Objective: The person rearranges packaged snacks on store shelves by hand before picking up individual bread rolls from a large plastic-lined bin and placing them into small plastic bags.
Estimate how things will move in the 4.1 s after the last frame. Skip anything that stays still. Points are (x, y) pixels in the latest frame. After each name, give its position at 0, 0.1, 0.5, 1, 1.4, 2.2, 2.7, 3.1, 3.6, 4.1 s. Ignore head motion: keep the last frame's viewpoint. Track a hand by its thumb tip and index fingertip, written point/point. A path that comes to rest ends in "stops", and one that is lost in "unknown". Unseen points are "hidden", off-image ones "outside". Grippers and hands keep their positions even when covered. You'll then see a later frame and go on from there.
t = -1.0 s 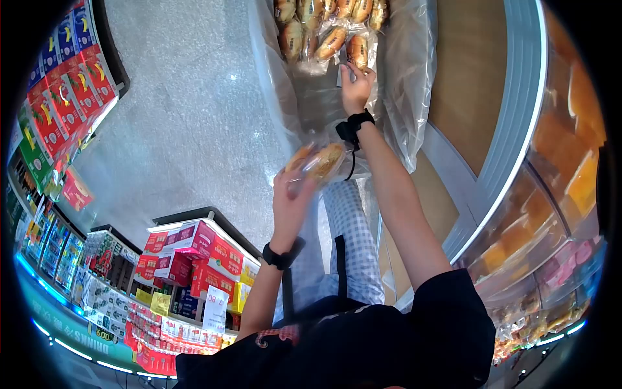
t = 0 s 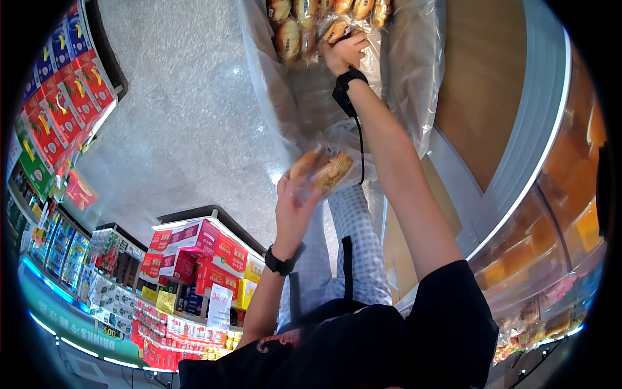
wrapped golden bread roll: (335, 32) (333, 37) (322, 45) stops
wrapped orange-brown bread roll: (356, 36) (353, 35) (338, 37) (344, 34) (347, 44) stops
pair of wrapped bread rolls: (322, 168) (320, 168) (326, 164) (320, 157) (328, 148) (379, 50) (372, 39) (378, 46) stops
wrapped yellowish bread roll: (305, 8) (305, 8) (305, 8) (305, 8) (305, 8) (305, 8) (305, 8) (314, 7) (372, 80) (362, 78)
wrapped pale bread roll: (279, 9) (279, 9) (279, 9) (279, 9) (279, 9) (279, 9) (279, 9) (295, 15) (322, 28) (311, 97)
left hand: (318, 189)/(309, 178) (317, 189)/(308, 177) (321, 186)/(311, 174) (315, 178)/(305, 167) (323, 167)/(311, 149) (358, 123)/(344, 91) (336, 95)/(323, 70) (293, 8)/outside (315, 64)/(307, 23) (323, 109)/(302, 94)
right hand: (319, 40)/(358, 34) (323, 48)/(358, 32) (320, 57)/(343, 30) (320, 48)/(355, 24) (344, 168)/(317, 104) (360, 61)/(397, 48) (355, 35)/(386, 28) (308, 15)/(327, 2) (368, 86)/(383, 75) (361, 89)/(373, 76)

